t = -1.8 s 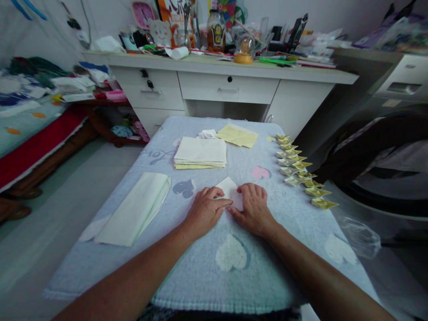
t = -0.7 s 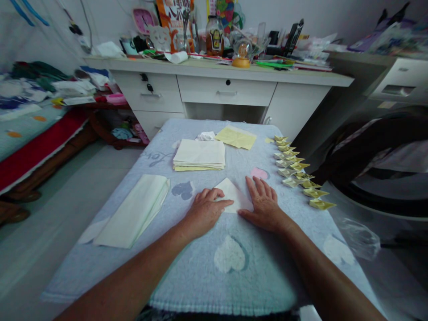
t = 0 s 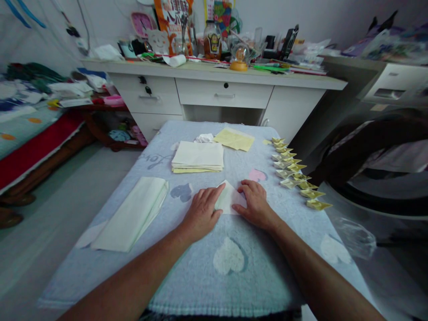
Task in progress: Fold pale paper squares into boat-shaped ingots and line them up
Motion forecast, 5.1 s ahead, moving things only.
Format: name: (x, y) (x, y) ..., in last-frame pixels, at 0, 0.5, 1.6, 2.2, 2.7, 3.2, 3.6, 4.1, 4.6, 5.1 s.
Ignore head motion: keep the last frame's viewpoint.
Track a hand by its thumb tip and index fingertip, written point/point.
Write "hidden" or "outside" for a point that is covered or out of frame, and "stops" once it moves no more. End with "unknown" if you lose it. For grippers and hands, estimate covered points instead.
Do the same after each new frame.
pale paper square: (229, 199) (227, 193) (227, 213) (226, 217) stops
left hand: (220, 210)/(225, 185) (220, 207)/(204, 173) (219, 207)/(221, 187) (221, 209)/(224, 200) (219, 209)/(222, 199) (219, 209)/(221, 200) (219, 210)/(224, 197) (218, 210)/(225, 201) stops
right hand: (234, 205)/(238, 192) (236, 200)/(235, 196) (235, 202)/(235, 186) (235, 205)/(232, 203) (235, 213)/(229, 213) (233, 214)/(228, 218) (231, 215)/(228, 220) (231, 216)/(229, 220) (232, 215)/(229, 220) (233, 207)/(229, 200)

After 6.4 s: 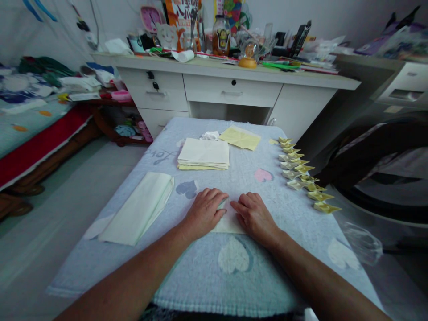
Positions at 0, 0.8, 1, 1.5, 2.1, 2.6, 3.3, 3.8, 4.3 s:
right hand: (238, 212)/(232, 209) (235, 217)/(230, 211) (236, 219)/(231, 212) (236, 218)/(236, 220) (236, 219)/(235, 222) (237, 220)/(235, 223) (236, 219)/(232, 219) (247, 232)/(238, 225) (259, 237)/(253, 237)

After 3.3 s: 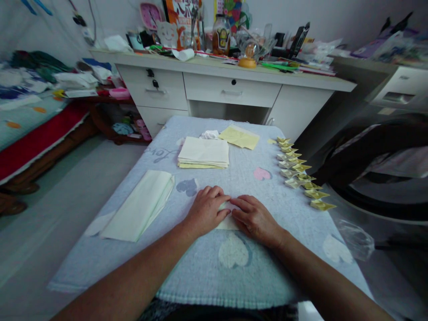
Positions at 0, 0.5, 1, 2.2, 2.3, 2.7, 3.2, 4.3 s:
left hand: (228, 210)/(232, 199) (228, 210)/(232, 199) (228, 211)/(231, 199) (218, 210)/(223, 212) (219, 210)/(224, 212) (224, 212)/(226, 212) (225, 212)/(226, 214) (218, 216)/(222, 216)
right hand: (236, 217)/(232, 217) (247, 229)/(238, 223) (258, 233)/(253, 234) (236, 216)/(226, 207) (236, 216)/(226, 207) (237, 215)/(226, 206) (236, 215)/(227, 204) (232, 212)/(224, 200)

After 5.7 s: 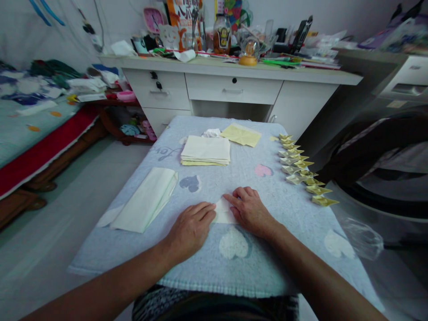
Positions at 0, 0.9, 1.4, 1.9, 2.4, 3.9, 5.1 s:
left hand: (207, 219)/(216, 216) (223, 228)/(230, 214) (224, 226)/(232, 214) (225, 226)/(232, 215) (225, 226)/(233, 213) (224, 221)/(226, 212) (220, 210)/(218, 213)
right hand: (232, 208)/(224, 198) (233, 208)/(224, 195) (238, 212)/(229, 189) (234, 210)/(226, 197) (234, 212)/(233, 186) (238, 224)/(232, 209) (238, 210)/(239, 211)

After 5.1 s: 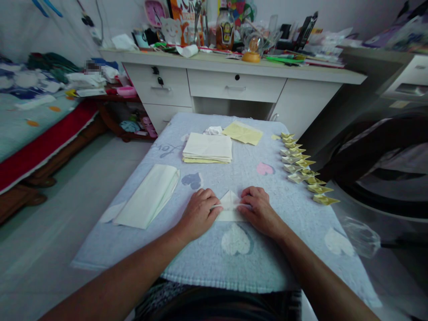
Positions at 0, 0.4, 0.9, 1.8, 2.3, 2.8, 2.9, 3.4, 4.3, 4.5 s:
pale paper square: (230, 207) (230, 207) (230, 207) (228, 206) (230, 207) (229, 207) (228, 207) (228, 207) (224, 187) (229, 188)
left hand: (222, 207)/(220, 211) (219, 205)/(215, 208) (214, 204)/(214, 201) (222, 208)/(218, 208) (209, 208)/(211, 207) (203, 207)/(212, 203) (200, 204)/(212, 200) (216, 210)/(212, 205) (211, 193)/(209, 188) (218, 202)/(218, 200)
right hand: (240, 207)/(241, 209) (243, 205)/(246, 207) (247, 205)/(247, 200) (231, 207)/(239, 202) (252, 206)/(254, 195) (240, 207)/(244, 199) (239, 208)/(244, 200) (239, 208)/(242, 200) (230, 192)/(229, 191) (233, 188)/(232, 185)

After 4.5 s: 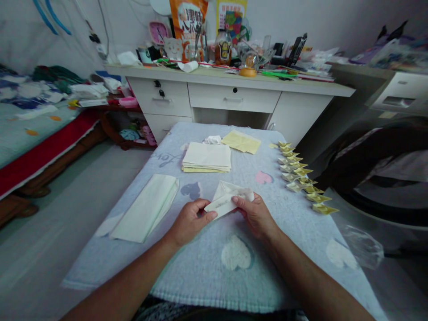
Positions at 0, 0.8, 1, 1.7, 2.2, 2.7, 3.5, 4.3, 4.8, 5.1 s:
pale paper square: (228, 198) (243, 190) (233, 202) (229, 208) (228, 211) (228, 208) stops
left hand: (217, 213)/(217, 211) (218, 215)/(220, 213) (220, 221)/(221, 200) (215, 215)/(218, 216) (213, 220)/(217, 219) (216, 215)/(215, 217) (211, 210)/(209, 214) (211, 212)/(207, 214) (215, 217)/(227, 214) (216, 222)/(226, 217)
right hand: (233, 198)/(232, 195) (242, 194)/(244, 194) (236, 204)/(237, 203) (243, 211)/(237, 211) (246, 222)/(245, 223) (242, 213)/(245, 217) (241, 210)/(245, 214) (241, 210)/(248, 215) (244, 209)/(249, 213) (245, 208)/(250, 213)

